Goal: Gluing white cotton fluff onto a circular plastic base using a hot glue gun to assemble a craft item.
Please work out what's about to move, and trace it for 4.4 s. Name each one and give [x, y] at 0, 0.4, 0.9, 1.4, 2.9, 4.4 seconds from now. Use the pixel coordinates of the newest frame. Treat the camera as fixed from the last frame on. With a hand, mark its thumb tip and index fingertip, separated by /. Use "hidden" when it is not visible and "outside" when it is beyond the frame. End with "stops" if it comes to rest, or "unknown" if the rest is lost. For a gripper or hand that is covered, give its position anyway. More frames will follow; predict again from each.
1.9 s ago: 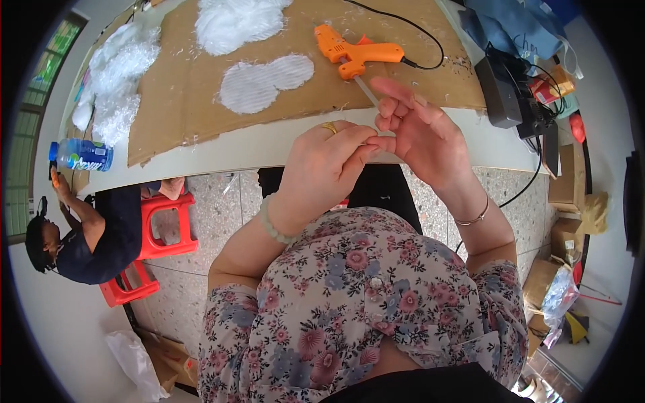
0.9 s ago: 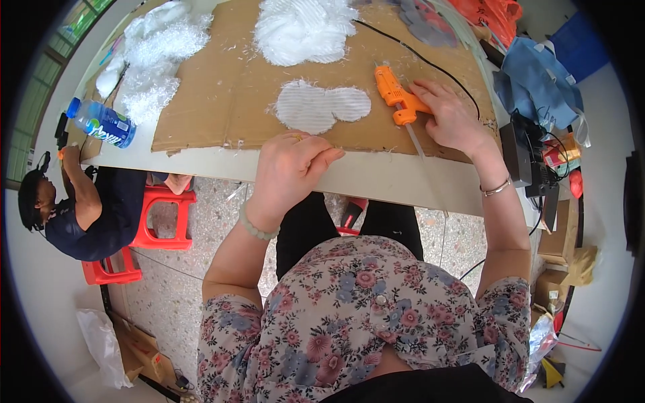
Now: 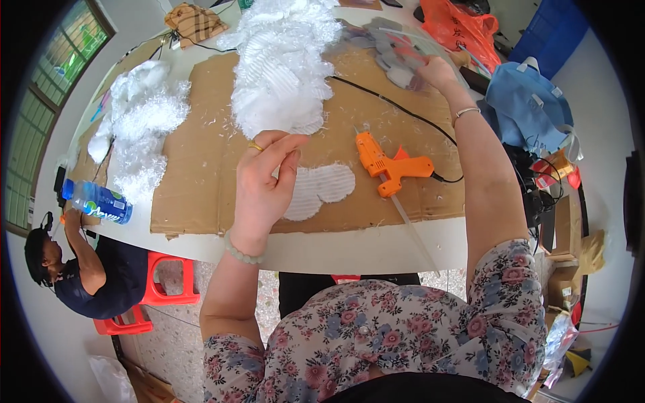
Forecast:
clear plastic cutout base: hidden [418, 78] [376, 93] [324, 168] [303, 178] [309, 181]
left hand: [296, 157]/[307, 143] [276, 147]/[282, 130] [312, 153]/[308, 134] [269, 204]/[282, 185] [290, 215]/[298, 195] [301, 215]/[302, 197]
right hand: [419, 68]/[421, 62] [411, 68]/[418, 61] [365, 70]/[354, 63] [373, 159]/[349, 149] [356, 188]/[340, 187] [427, 172]/[397, 146]

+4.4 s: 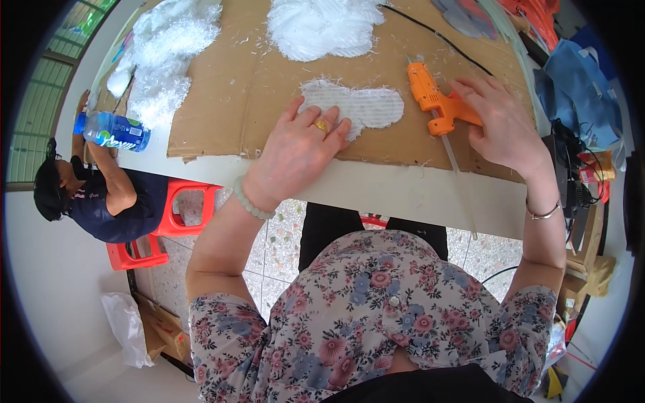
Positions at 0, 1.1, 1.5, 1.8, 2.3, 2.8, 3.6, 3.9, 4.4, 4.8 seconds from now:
orange hot glue gun: [435, 101] [452, 101] [442, 100] [437, 99] [418, 97] [395, 90] [355, 79] [356, 71] [363, 79] [343, 79]
left hand: [339, 142]/[343, 122] [345, 152]/[345, 127] [346, 153]/[344, 127] [346, 153]/[344, 127] [348, 154]/[344, 129] [349, 155]/[345, 130] [352, 158]/[346, 130] [353, 160]/[347, 131] [352, 158]/[346, 131] [353, 164]/[351, 136]
right hand: [483, 121]/[455, 84] [465, 124]/[452, 111] [456, 118]/[451, 114] [455, 117]/[454, 119] [439, 113]/[436, 107] [421, 104]/[421, 94] [385, 92]/[396, 86] [387, 88]/[394, 81] [394, 93]/[400, 83] [371, 94]/[383, 83]

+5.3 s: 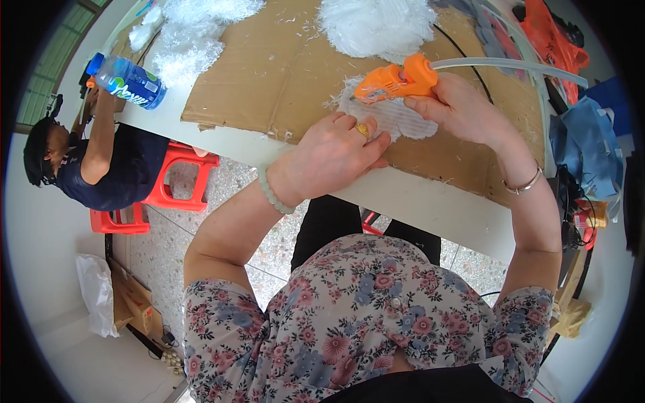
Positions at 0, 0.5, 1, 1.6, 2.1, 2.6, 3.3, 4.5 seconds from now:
orange hot glue gun: [399, 81] [400, 80] [398, 84] [400, 85] [419, 75] [448, 92] [443, 91] [440, 92]
left hand: [377, 164]/[381, 140] [376, 163]/[378, 141] [372, 169]/[372, 144] [374, 169]/[371, 144] [374, 169]/[367, 145] [376, 165]/[370, 145] [349, 72]/[346, 71] [359, 89]/[360, 85]
right hand: [409, 102]/[417, 97] [411, 100]/[419, 93] [410, 105]/[418, 103] [414, 107]/[415, 100] [425, 106]/[428, 105] [454, 103]/[431, 94] [447, 102]/[426, 94] [443, 101]/[422, 95]

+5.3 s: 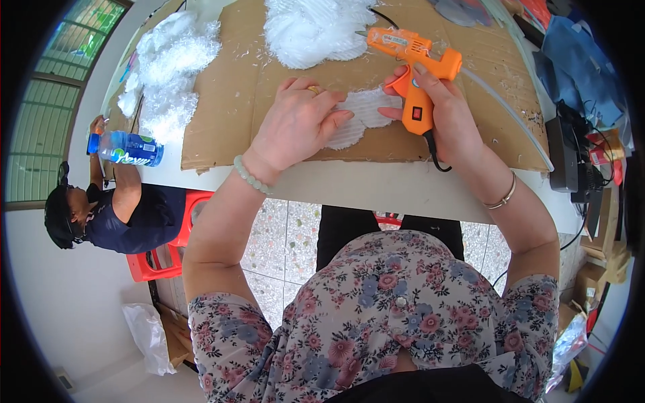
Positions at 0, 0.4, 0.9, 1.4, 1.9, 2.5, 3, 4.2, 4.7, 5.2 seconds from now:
orange hot glue gun: [417, 60] [416, 67] [418, 64] [429, 54] [418, 58] [420, 56] [417, 58] [418, 61] [426, 53] [375, 101]
white fluffy ribbed fabric cutout: [357, 111] [362, 112] [366, 108] [375, 109] [354, 114] [348, 115] stops
left hand: [346, 119]/[339, 104] [356, 119]/[353, 97] [370, 124]/[365, 99] [381, 130]/[379, 106] [353, 122]/[347, 109] [317, 91]/[313, 85] [305, 99]/[320, 86] [332, 108]/[353, 90] [295, 138]/[294, 126] [310, 155]/[303, 144]
right hand: [420, 66]/[400, 67] [417, 73]/[398, 75] [419, 72]/[401, 74] [429, 59]/[410, 58] [415, 65]/[399, 66] [419, 66]/[404, 65] [416, 68]/[402, 70] [417, 72]/[402, 73] [431, 63]/[409, 60] [383, 121]/[381, 120]

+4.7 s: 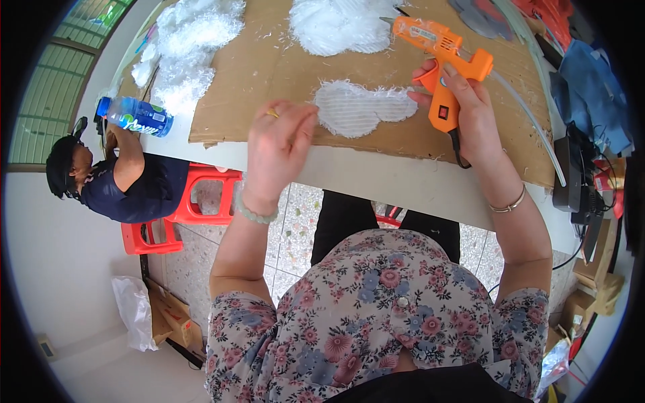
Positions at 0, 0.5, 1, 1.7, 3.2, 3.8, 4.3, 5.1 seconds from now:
orange hot glue gun: [445, 54] [390, 94] [384, 95] [394, 103] [432, 70] [431, 100] [428, 106] [417, 114]
left hand: [308, 119]/[309, 107] [320, 139]/[315, 127] [319, 118]/[315, 113] [319, 114]/[317, 110] [322, 90]/[327, 84] [347, 141]/[347, 119] [351, 140]/[350, 122] [334, 125]/[349, 118]
right hand: [450, 64]/[428, 59] [396, 114]/[394, 114] [389, 112]/[394, 119] [398, 120]/[406, 132] [439, 75]/[420, 85] [444, 115]/[426, 105] [434, 128]/[432, 126] [423, 131]/[431, 140]

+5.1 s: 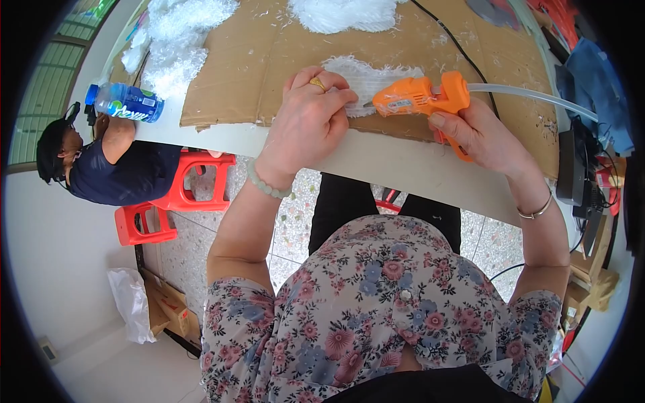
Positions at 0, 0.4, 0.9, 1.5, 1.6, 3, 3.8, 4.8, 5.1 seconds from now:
orange hot glue gun: [425, 98] [409, 93] [395, 83] [452, 42] [451, 41] [427, 50] [425, 49] [427, 49] [422, 36]
white fluffy ribbed fabric cutout: [365, 85] [365, 85] [365, 85] [365, 85] [365, 85] [370, 78] [376, 79] [377, 76] [366, 74]
left hand: [334, 107]/[351, 100] [306, 97]/[320, 80] [318, 113]/[319, 100] [337, 103]/[335, 100] [337, 100]/[336, 98] [320, 92]/[321, 77] [338, 74]/[336, 70] [353, 86]/[345, 83] [353, 85]/[345, 83]
right hand: [432, 116]/[439, 126] [416, 116]/[428, 123] [403, 106]/[417, 112] [467, 49]/[443, 62] [466, 49]/[441, 60] [438, 55]/[414, 65] [435, 55]/[409, 64] [437, 57]/[412, 66] [436, 42]/[401, 45]

